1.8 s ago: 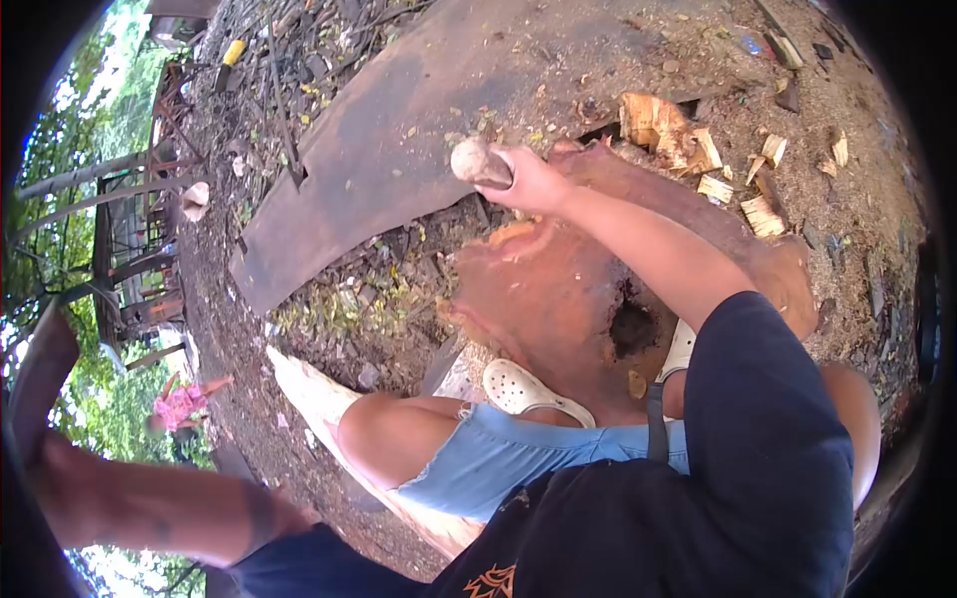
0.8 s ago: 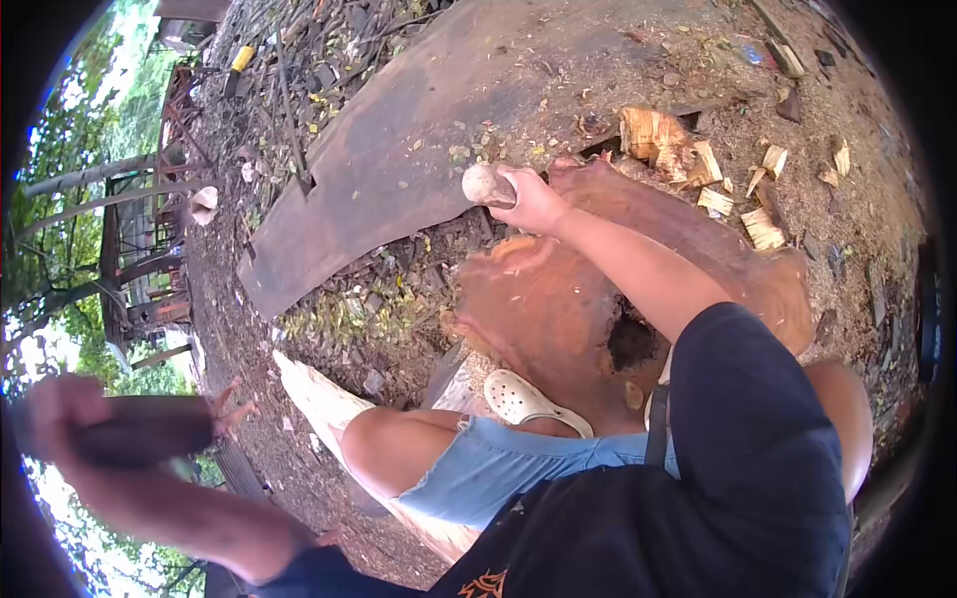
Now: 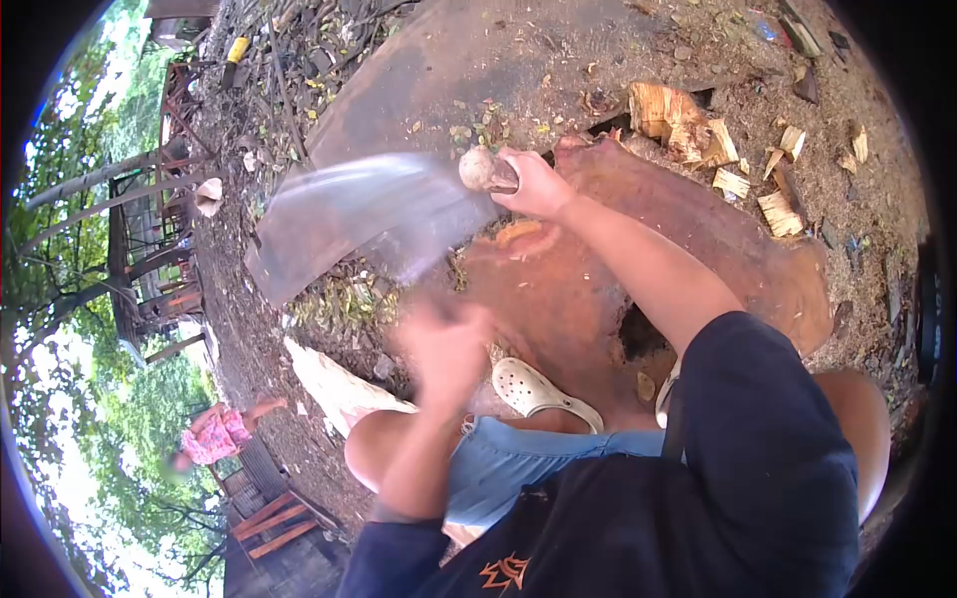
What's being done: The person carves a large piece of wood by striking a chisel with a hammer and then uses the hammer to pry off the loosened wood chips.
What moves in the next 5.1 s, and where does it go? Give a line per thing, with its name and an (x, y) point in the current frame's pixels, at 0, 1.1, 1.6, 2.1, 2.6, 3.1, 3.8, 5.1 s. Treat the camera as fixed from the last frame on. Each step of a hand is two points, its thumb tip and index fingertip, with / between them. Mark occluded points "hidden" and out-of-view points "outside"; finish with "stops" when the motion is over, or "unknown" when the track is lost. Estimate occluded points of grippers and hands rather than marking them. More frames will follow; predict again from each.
claw hammer with dark handle: (411, 254) (266, 312) (302, 365) (317, 332) (331, 317) (327, 322) (290, 357) (204, 241)
wooden-handled chisel: (499, 176) (495, 176) (491, 169) (442, 151) (485, 104) (438, 143) (436, 157) (456, 148)
left hand: (453, 301)/(432, 297) (345, 294)/(348, 299) (328, 395)/(340, 386) (313, 370)/(328, 362) (324, 354)/(341, 347) (322, 364)/(341, 354) (284, 371)/(307, 340) (230, 230)/(220, 219)
right hand: (495, 196)/(496, 166) (484, 189)/(488, 169) (470, 192)/(472, 178) (432, 168)/(443, 156) (460, 81)/(469, 79) (420, 159)/(434, 150) (427, 185)/(438, 156) (450, 167)/(446, 154)

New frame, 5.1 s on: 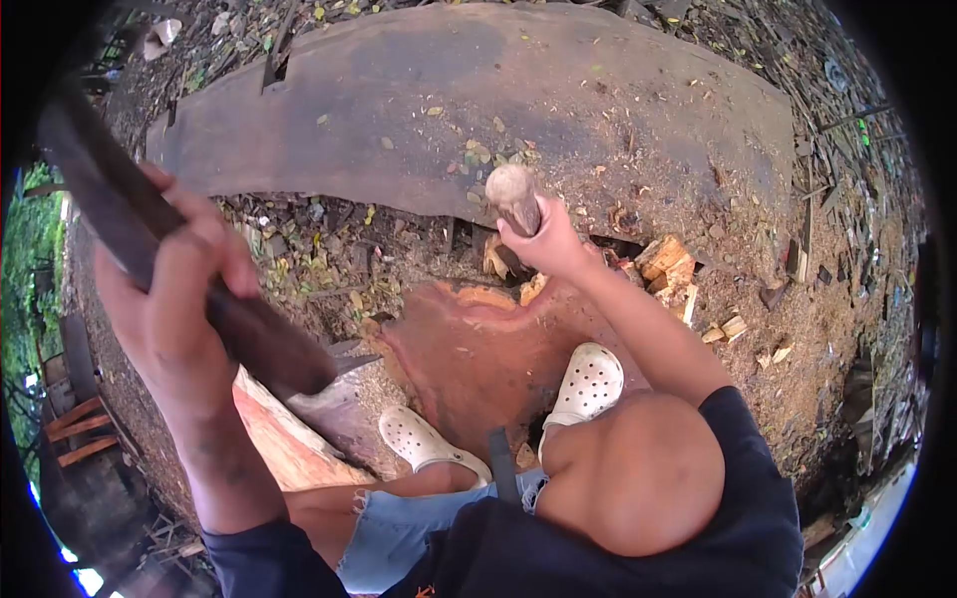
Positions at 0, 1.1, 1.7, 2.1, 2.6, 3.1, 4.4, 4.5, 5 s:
claw hammer with dark handle: (127, 217) (192, 190) (331, 270) (336, 273) (402, 382) (400, 379) (405, 387) stops
wooden-handled chisel: (522, 214) (548, 184) (528, 212) (586, 228) (557, 278) (521, 306) (577, 316) (573, 315) (563, 298)
left hand: (201, 223)/(182, 166) (239, 234)/(233, 195) (358, 323)/(352, 297) (343, 323)/(341, 288) (378, 415)/(375, 389) (370, 409)/(367, 380) (388, 425)/(380, 400) stops
right hand: (503, 230)/(503, 210) (518, 192)/(528, 198) (494, 223)/(509, 229) (538, 229)/(555, 229) (513, 278)/(532, 262) (491, 272)/(512, 283) (543, 285)/(556, 304) (537, 284)/(554, 302) (524, 281)/(537, 289)

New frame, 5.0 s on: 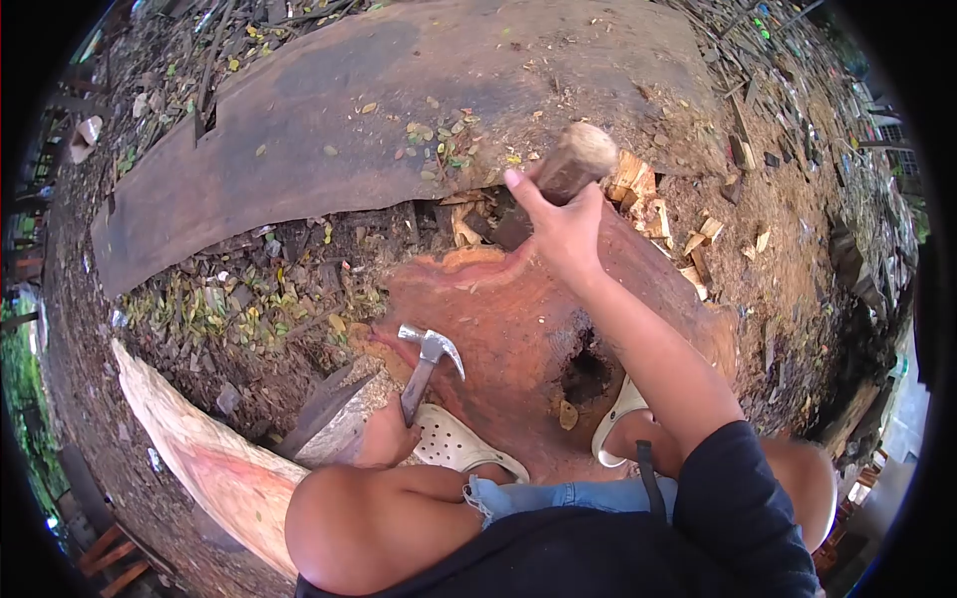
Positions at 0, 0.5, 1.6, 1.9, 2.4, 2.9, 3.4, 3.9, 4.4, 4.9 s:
claw hammer with dark handle: (417, 383) (250, 343) (294, 231) hidden hidden hidden hidden hidden hidden (512, 304)
wooden-handled chisel: (558, 179) (524, 198) (501, 202) (501, 203) (499, 203) (502, 202) (501, 201) (503, 204) stops
left hand: (415, 430)/(396, 406) (293, 375)/(268, 360) (354, 339)/(322, 297) (92, 295)/(143, 232) unknown
right hand: (515, 175)/(530, 182) (488, 214)/(485, 188) (488, 226)/(486, 190) (486, 232)/(481, 203) (481, 234)/(477, 206) (485, 229)/(481, 205) (483, 225)/(481, 195) (484, 217)/(486, 198) (499, 213)/(499, 199) (492, 219)/(495, 199)

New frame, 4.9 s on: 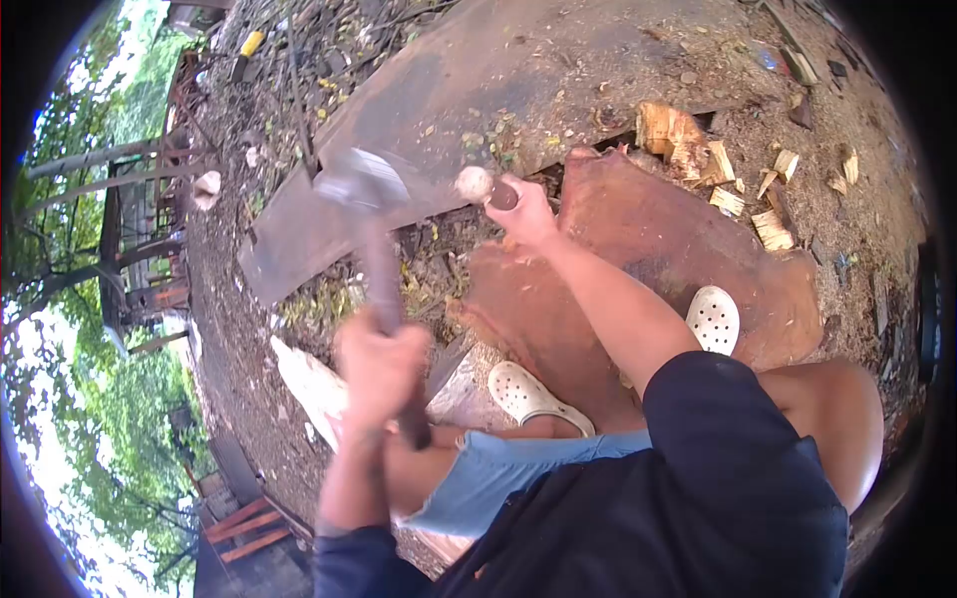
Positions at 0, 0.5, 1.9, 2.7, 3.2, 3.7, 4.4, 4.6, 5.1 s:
claw hammer with dark handle: (380, 277) (413, 276) (297, 382) (311, 345) (320, 344) (320, 350) (326, 354) (323, 361) (323, 364)
wooden-handled chisel: (501, 196) (505, 197) (496, 187) (472, 163) (524, 167) (488, 177) (506, 189) (493, 174) (517, 185)
left hand: (412, 332)/(405, 334) (438, 305)/(432, 299) (329, 406)/(332, 393) (312, 382)/(329, 376) (322, 380)/(339, 371) (320, 386)/(338, 377) (322, 408)/(342, 392) (320, 413)/(339, 397) (320, 416)/(337, 401)
right hand: (487, 210)/(493, 193) (495, 208)/(499, 190) (464, 193)/(476, 182) (431, 159)/(440, 148) (514, 142)/(524, 141) (475, 157)/(488, 146) (490, 206)/(498, 192) (464, 173)/(477, 169) (490, 196)/(500, 190)

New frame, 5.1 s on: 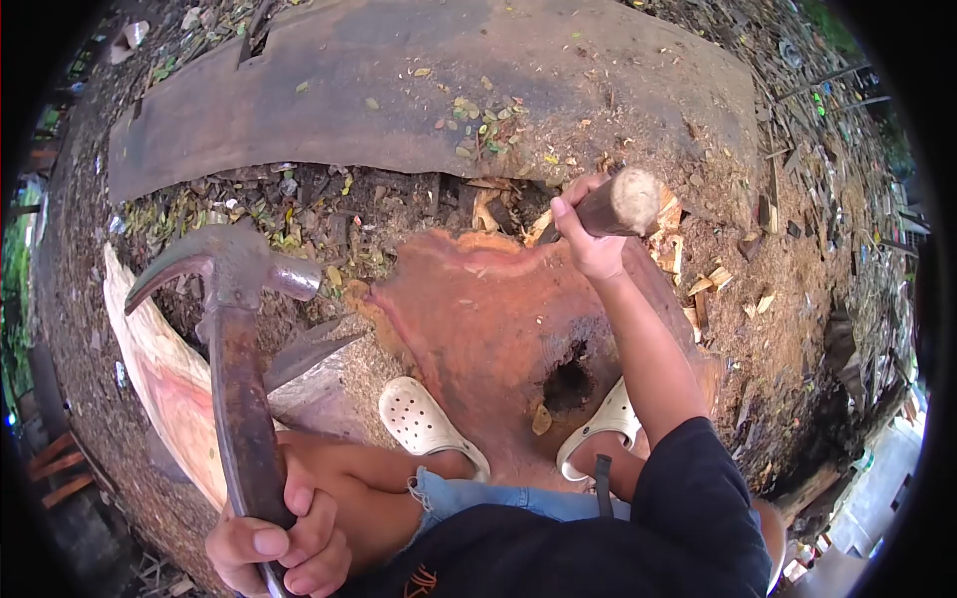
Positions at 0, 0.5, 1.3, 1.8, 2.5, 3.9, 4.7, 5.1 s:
claw hammer with dark handle: (244, 404) (251, 410) (290, 458) (286, 443) (299, 423) (349, 441) (349, 445) (382, 430)
wooden-handled chisel: (601, 211) (599, 206) (566, 218) (480, 317) (492, 273) (572, 187) (561, 185) (547, 195)
left hand: (260, 537)/(288, 498) (269, 539)/(297, 499) (298, 561)/(332, 523) (298, 562)/(326, 527) (296, 544)/(329, 513) (429, 538)/(381, 488) (424, 538)/(381, 489) (455, 503)/(410, 469)
right hand: (554, 200)/(574, 202) (549, 196)/(565, 209) (527, 232)/(540, 207) (477, 316)/(479, 295) (489, 285)/(497, 253) (546, 196)/(555, 162) (535, 201)/(544, 165) (526, 212)/(543, 174)

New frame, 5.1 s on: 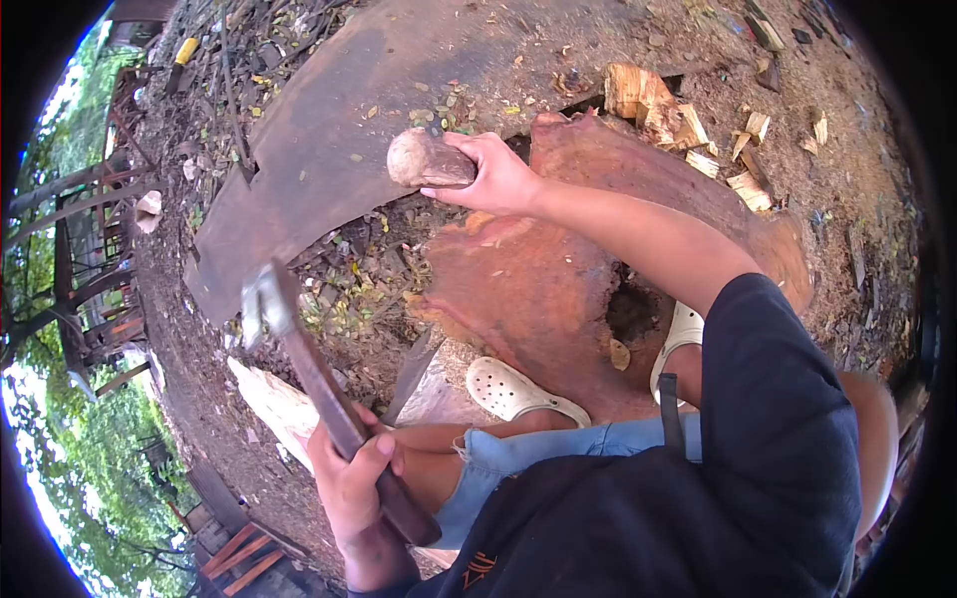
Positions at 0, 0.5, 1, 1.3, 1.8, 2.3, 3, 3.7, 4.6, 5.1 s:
claw hammer with dark handle: (325, 392) (120, 479) (69, 503) (310, 287) (401, 277) (454, 273) hidden hidden (417, 310) (296, 383)
wooden-handled chisel: (446, 167) (448, 168) (461, 171) (470, 173) (476, 175) (477, 180) (476, 182) (476, 185) (474, 185) (455, 177)
left hand: (387, 437)/(369, 419) (115, 434)/(121, 410) unknown
right hand: (432, 193)/(436, 153) (438, 193)/(434, 154) (452, 197)/(450, 151) (466, 213)/(451, 176) (485, 204)/(486, 187) (480, 208)/(470, 189) (481, 198)/(468, 173) (482, 208)/(470, 188) (485, 206)/(476, 183) (420, 181)/(432, 159)

